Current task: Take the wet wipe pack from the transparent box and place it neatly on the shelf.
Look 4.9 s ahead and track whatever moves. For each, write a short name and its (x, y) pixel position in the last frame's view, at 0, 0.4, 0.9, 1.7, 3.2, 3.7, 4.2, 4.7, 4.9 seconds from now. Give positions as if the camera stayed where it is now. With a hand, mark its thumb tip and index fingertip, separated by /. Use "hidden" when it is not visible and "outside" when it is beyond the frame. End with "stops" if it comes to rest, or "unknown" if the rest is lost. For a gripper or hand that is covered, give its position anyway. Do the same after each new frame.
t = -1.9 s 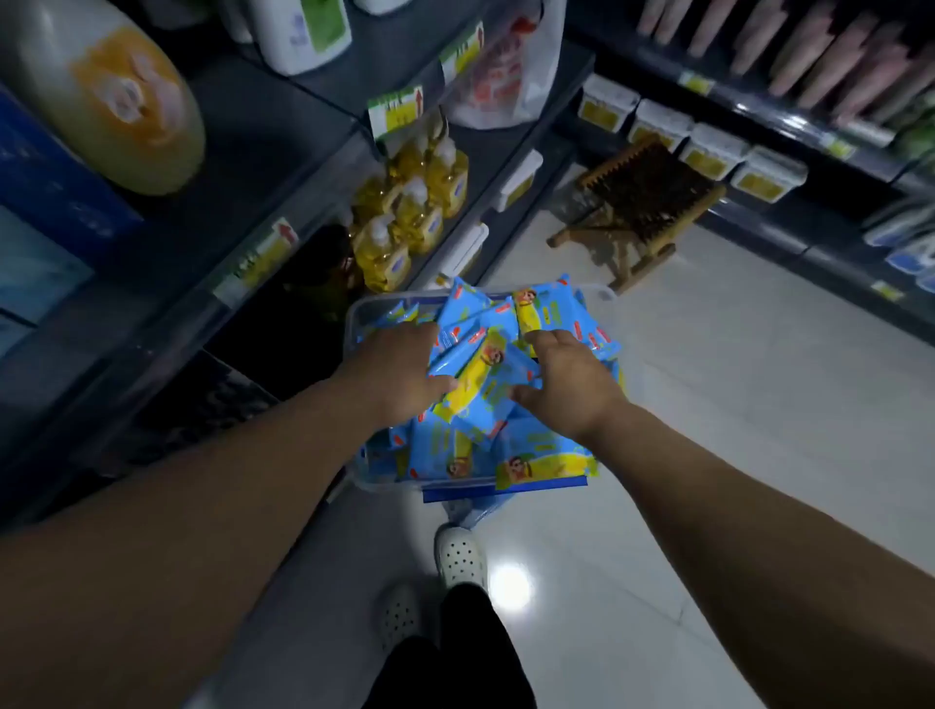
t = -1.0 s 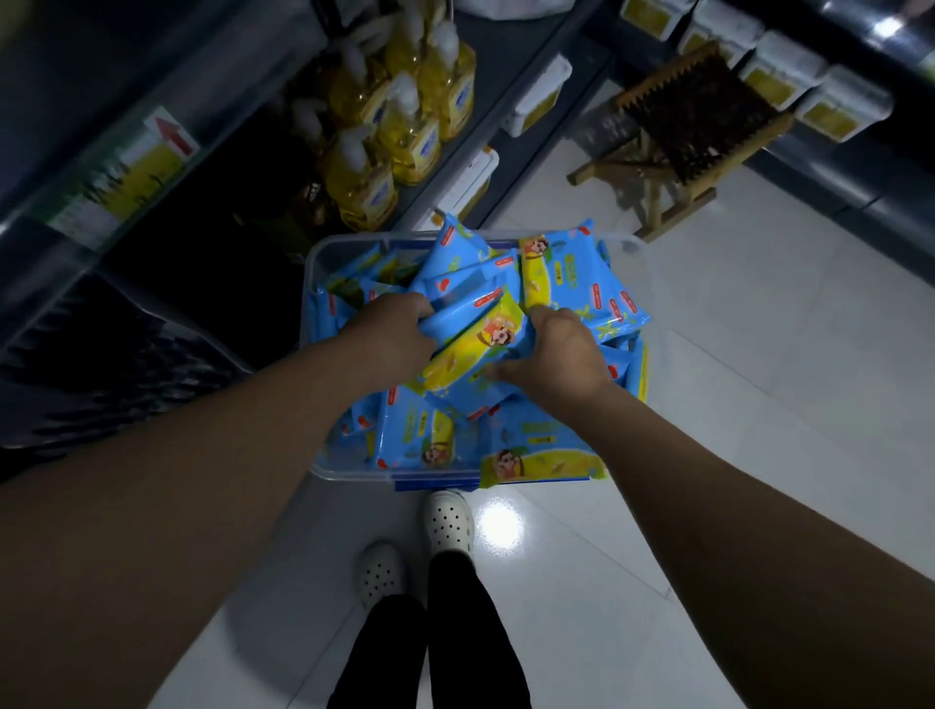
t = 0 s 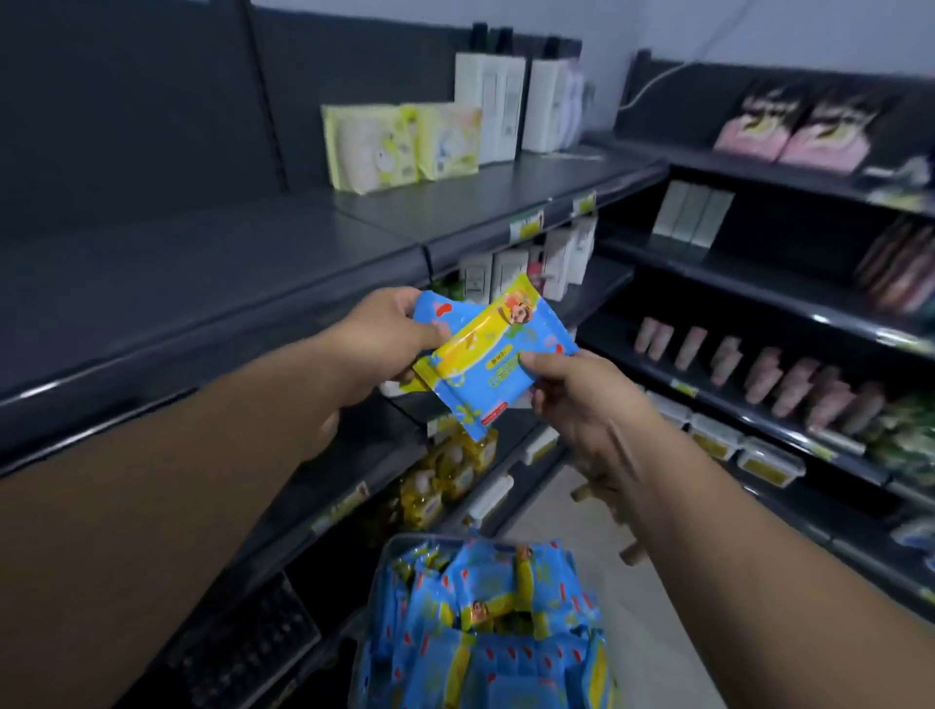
blue and yellow wet wipe pack: (494, 355) (367, 256) outside outside outside outside stops
blue and yellow wet wipe pack: (446, 322) (240, 258) outside outside hidden hidden hidden hidden hidden
left hand: (449, 326)/(452, 321) (211, 233)/(223, 231) outside outside unknown
right hand: (516, 362)/(524, 351) (384, 215)/(364, 218) outside outside outside outside (389, 369)/(421, 315) (522, 482)/(546, 441) (544, 518)/(569, 486)

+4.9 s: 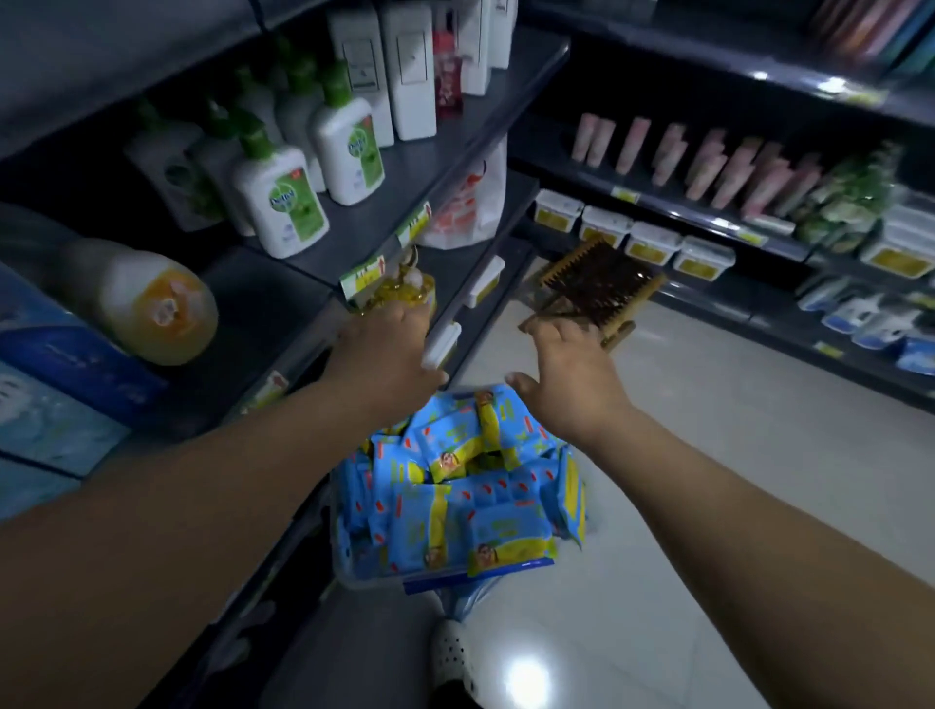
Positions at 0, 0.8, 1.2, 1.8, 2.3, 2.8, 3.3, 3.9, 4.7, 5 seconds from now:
blue and yellow wet wipe pack: (449, 439) (457, 431) (451, 430) (409, 382) outside hidden hidden hidden hidden hidden
blue and yellow wet wipe pack: (511, 424) (500, 407) (500, 421) (490, 352) outside hidden hidden hidden hidden hidden
left hand: (449, 373)/(426, 322) (454, 450)/(435, 420) (450, 434)/(434, 429) (394, 379)/(392, 374) outside unknown
right hand: (508, 371)/(532, 328) (491, 423)/(527, 402) (495, 429)/(509, 430) (503, 364)/(510, 361) (349, 25)/outside unknown

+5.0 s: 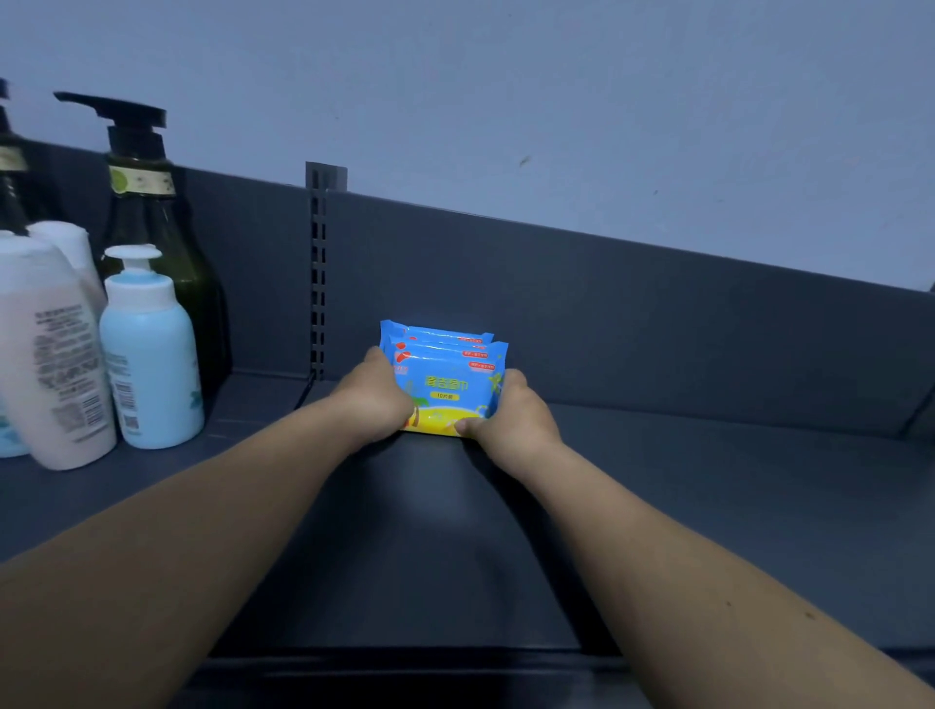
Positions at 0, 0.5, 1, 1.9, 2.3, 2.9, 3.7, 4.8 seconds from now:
blue and yellow wet wipe pack: (446, 395) (468, 399) (452, 369) stops
left hand: (394, 400)/(392, 371) (477, 403)/(433, 297) (723, 467)/(703, 378) outside outside outside outside outside
right hand: (458, 421)/(491, 389) (504, 400)/(545, 363) (795, 483)/(815, 432) outside outside outside outside outside

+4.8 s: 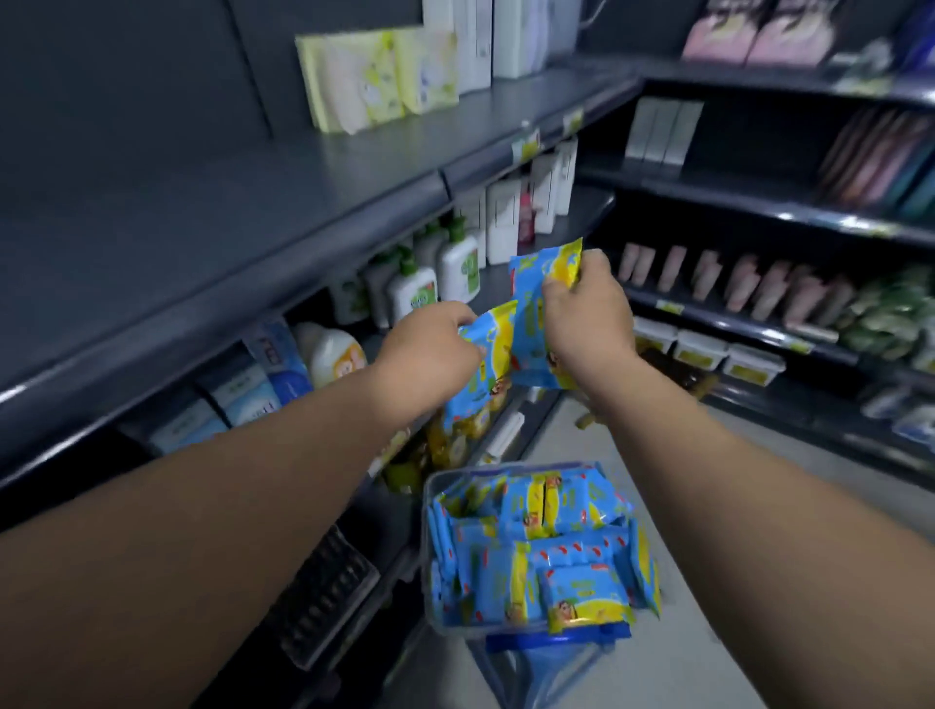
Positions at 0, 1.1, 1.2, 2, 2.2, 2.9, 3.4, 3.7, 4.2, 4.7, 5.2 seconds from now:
blue and yellow wet wipe pack: (482, 365) hidden hidden hidden hidden outside stops
blue and yellow wet wipe pack: (544, 316) outside outside outside outside outside outside stops
right hand: (557, 273)/(564, 276) outside outside outside outside outside outside outside (395, 243)/(415, 210) (603, 373)/(619, 351) (584, 516)/(589, 479)

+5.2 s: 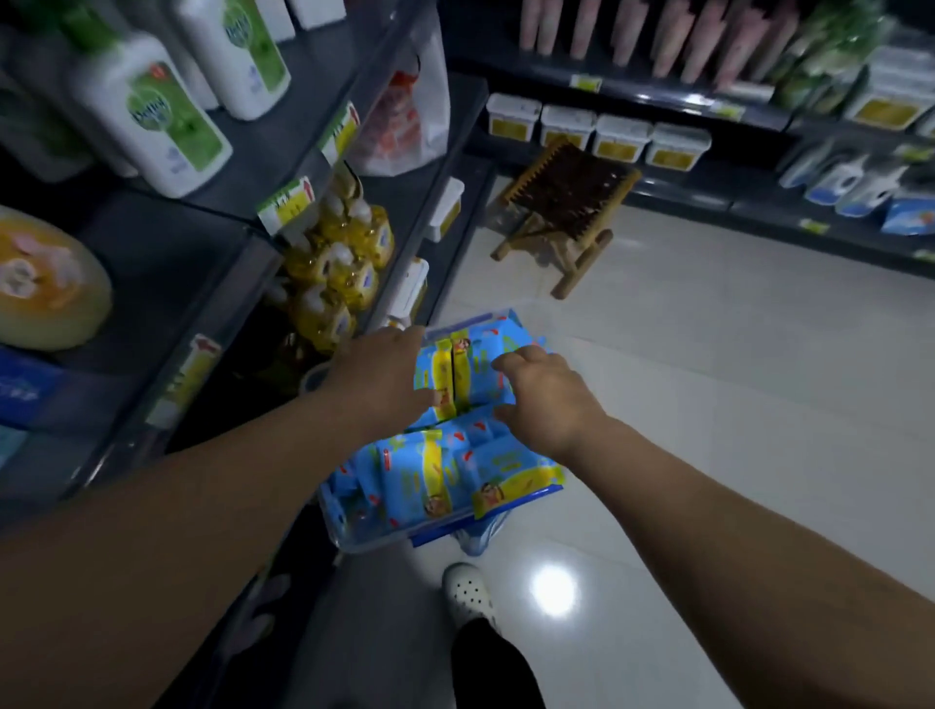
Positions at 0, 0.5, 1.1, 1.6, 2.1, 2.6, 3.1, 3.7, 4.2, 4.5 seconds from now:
blue and yellow wet wipe pack: (416, 475) (423, 481) (409, 433) (318, 306) hidden hidden hidden hidden hidden hidden
blue and yellow wet wipe pack: (514, 474) (492, 480) (476, 413) (417, 277) hidden hidden hidden hidden hidden hidden
left hand: (445, 386)/(420, 318) (428, 469)/(416, 413) (398, 426)/(390, 410) (295, 294)/(286, 281) unknown
right hand: (493, 407)/(495, 355) (505, 470)/(487, 424) (475, 424)/(488, 404) (414, 261)/(428, 262) unknown

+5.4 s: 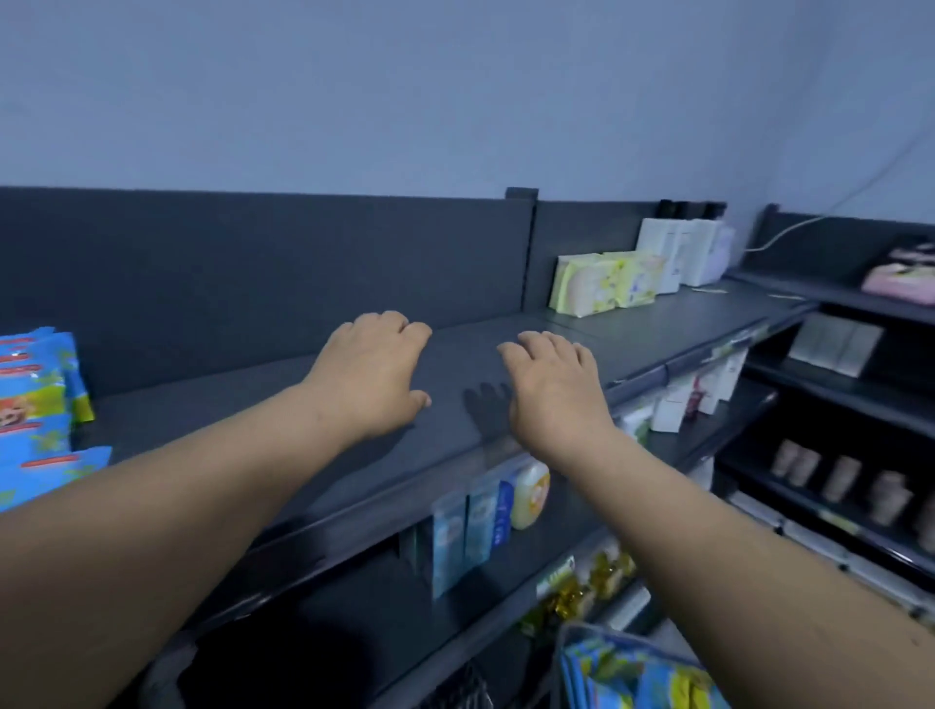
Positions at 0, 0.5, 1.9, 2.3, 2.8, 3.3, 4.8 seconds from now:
blue and yellow wet wipe pack: (687, 698) (687, 698) (689, 697) (672, 705) (699, 654) (738, 580) (166, 255)
blue and yellow wet wipe pack: outside outside outside outside (728, 685) (761, 621) (306, 353)
left hand: (435, 395)/(425, 331) (684, 507)/(676, 451) (692, 708)/(664, 678) (681, 708)/(650, 697) (701, 662)/(683, 642) (714, 600)/(710, 582) (63, 287)/(65, 232)
right hand: (520, 393)/(502, 343) (786, 523)/(772, 472) outside outside/(729, 708) (715, 679)/(721, 680) (761, 641)/(765, 623) (335, 367)/(321, 333)

